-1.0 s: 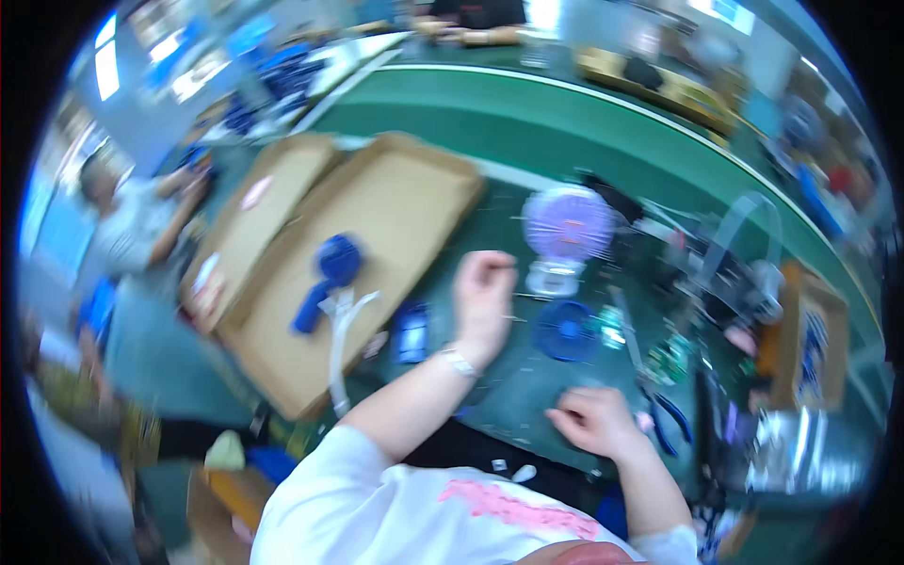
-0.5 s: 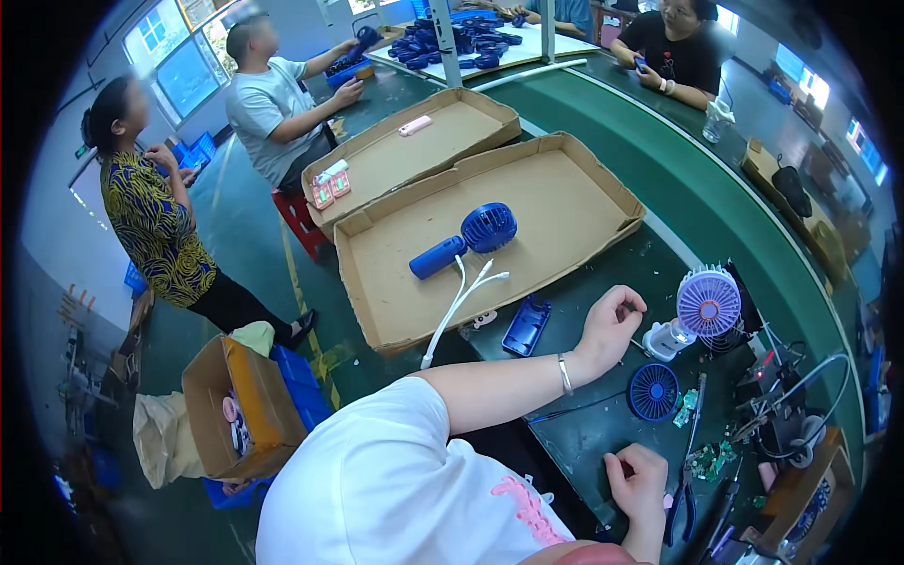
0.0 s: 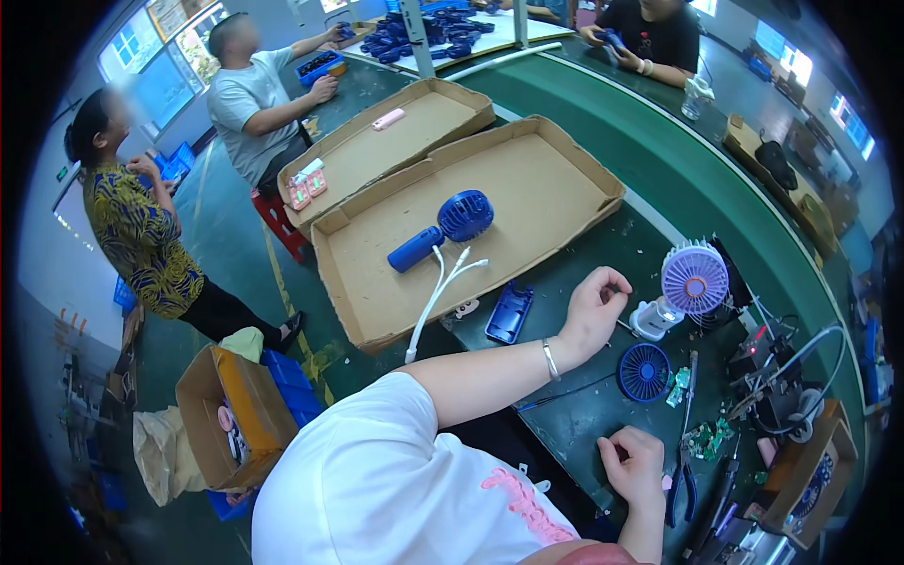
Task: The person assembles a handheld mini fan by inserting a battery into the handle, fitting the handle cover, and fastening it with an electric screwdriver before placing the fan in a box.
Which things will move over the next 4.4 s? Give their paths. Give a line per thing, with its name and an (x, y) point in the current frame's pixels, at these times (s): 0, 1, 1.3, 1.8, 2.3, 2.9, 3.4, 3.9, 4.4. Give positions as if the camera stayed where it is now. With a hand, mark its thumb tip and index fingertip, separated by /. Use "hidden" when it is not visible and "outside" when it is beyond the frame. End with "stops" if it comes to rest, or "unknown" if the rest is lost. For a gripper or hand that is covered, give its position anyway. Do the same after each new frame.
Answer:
left hand: (624, 295)/(625, 292) (620, 294)/(622, 289) (630, 295)/(630, 291) (625, 295)/(627, 293) (606, 280)/(612, 275) (616, 282)/(619, 277) (617, 284)/(620, 278) unknown

